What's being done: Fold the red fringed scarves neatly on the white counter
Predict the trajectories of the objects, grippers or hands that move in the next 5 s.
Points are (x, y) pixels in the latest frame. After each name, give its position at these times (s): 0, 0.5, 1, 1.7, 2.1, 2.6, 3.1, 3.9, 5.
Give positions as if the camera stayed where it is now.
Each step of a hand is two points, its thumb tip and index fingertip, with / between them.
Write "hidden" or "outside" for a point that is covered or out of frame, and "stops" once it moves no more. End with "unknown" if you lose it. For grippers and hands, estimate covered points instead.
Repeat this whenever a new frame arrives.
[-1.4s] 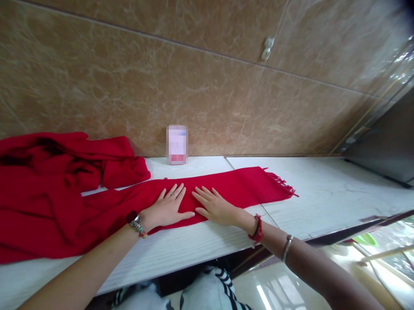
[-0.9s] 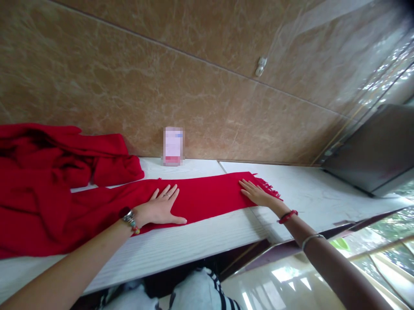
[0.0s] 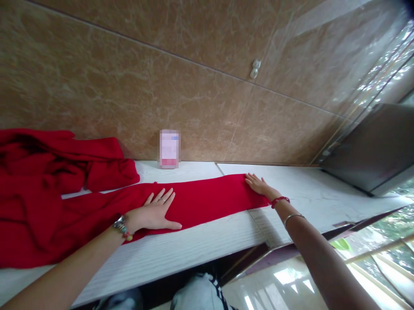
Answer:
red fringed scarf: (181, 203) (181, 203) (170, 207) (182, 205) (184, 203) (199, 182) (215, 206) (203, 212) (173, 219)
left hand: (181, 227)/(174, 194) (182, 232)/(177, 197) (168, 191)/(171, 183) (184, 185)/(184, 185) (187, 181)/(187, 182) (227, 149)/(228, 151) (250, 171)/(247, 171) (253, 186)/(250, 177) (210, 196)/(209, 184)
right hand: (246, 181)/(242, 176) (188, 212)/(182, 199) (183, 232)/(174, 228) (201, 217)/(202, 223) (201, 215)/(201, 221) (261, 175)/(251, 178) (277, 196)/(269, 194) (264, 184)/(256, 180) (240, 185)/(236, 180)

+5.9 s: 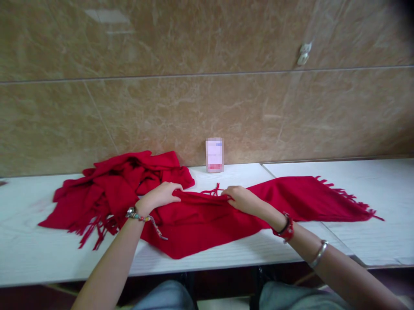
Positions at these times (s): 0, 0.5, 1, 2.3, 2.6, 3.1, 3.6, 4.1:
red fringed scarf: (217, 220) (214, 220) (227, 215) (232, 211) (237, 212) (242, 209) (237, 207) (243, 207)
left hand: (180, 196)/(184, 191) (170, 239)/(177, 231) (211, 200)/(213, 194) (212, 191)/(214, 191) (227, 201)/(231, 197) (230, 227)/(229, 219) (226, 224)/(227, 227) (231, 231)/(235, 235)
right hand: (230, 198)/(221, 195) (234, 226)/(227, 228) (244, 204)/(238, 195) (255, 211)/(254, 215) (255, 216)/(252, 217) (255, 226)/(251, 224) (250, 227)/(247, 225) (260, 226)/(254, 229)

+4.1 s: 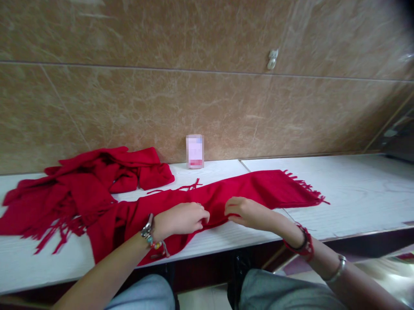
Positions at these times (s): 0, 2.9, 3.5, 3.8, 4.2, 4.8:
red fringed scarf: (215, 200) (191, 203) (203, 194) (207, 195) (204, 197) (217, 199)
right hand: (228, 216)/(224, 219) (224, 196)/(220, 187) (242, 202)/(229, 199) (244, 198)/(240, 202) (248, 202)/(242, 206) (251, 206)/(236, 200)

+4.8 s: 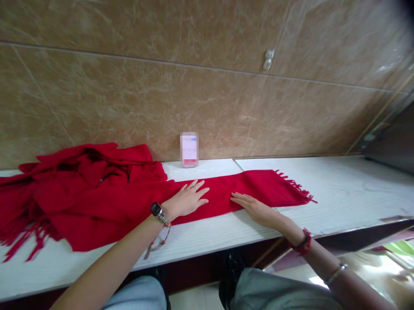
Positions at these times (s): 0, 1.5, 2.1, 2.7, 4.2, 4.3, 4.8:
red fringed scarf: (210, 198) (211, 196) (211, 196) (211, 196) (204, 198) (204, 198) (201, 197)
left hand: (208, 202)/(210, 190) (210, 203)/(202, 186) (216, 193)/(209, 181) (217, 194)/(213, 182) unknown
right hand: (244, 205)/(230, 199) (240, 181)/(236, 179) (224, 193)/(219, 182) (271, 173)/(268, 168) (219, 194)/(216, 184) stops

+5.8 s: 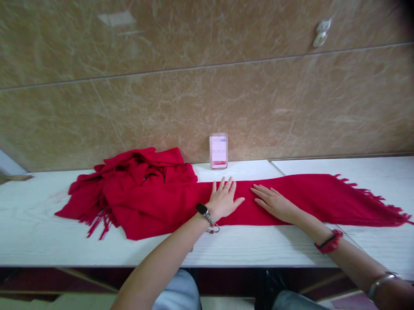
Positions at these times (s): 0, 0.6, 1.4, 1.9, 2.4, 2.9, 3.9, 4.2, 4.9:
red fringed scarf: (239, 205) (239, 205) (239, 205) (239, 205) (239, 205) (239, 205) (239, 205) (239, 205) (255, 204)
left hand: (240, 197)/(232, 183) (227, 197)/(215, 184) (223, 196)/(216, 184) (224, 197)/(216, 184) (224, 196)/(216, 184) (224, 196)/(223, 187) (227, 205)/(233, 204) (228, 216)/(233, 209) (283, 223)/(282, 207)
right hand: (254, 200)/(248, 189) (232, 197)/(226, 186) (309, 177)/(301, 171) (297, 175)/(293, 166) (254, 202)/(247, 191) (267, 202)/(261, 194) (269, 200)/(264, 194) (271, 205)/(265, 195) (321, 213)/(306, 205)

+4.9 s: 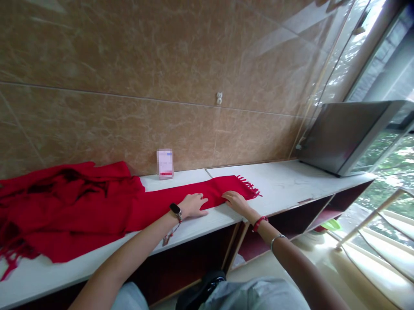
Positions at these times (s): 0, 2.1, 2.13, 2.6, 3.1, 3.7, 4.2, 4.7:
red fringed scarf: (178, 196) (172, 198) (172, 198) (173, 200) (172, 199) (170, 198) (170, 198) (167, 200)
left hand: (206, 210)/(206, 200) (199, 203)/(201, 203) stops
right hand: (226, 199)/(220, 197) (244, 191)/(240, 193) (245, 191)/(241, 192) (250, 193)/(247, 195) (253, 195)/(250, 197) (222, 201)/(218, 198) (228, 198)/(224, 198) (227, 199)/(227, 201)

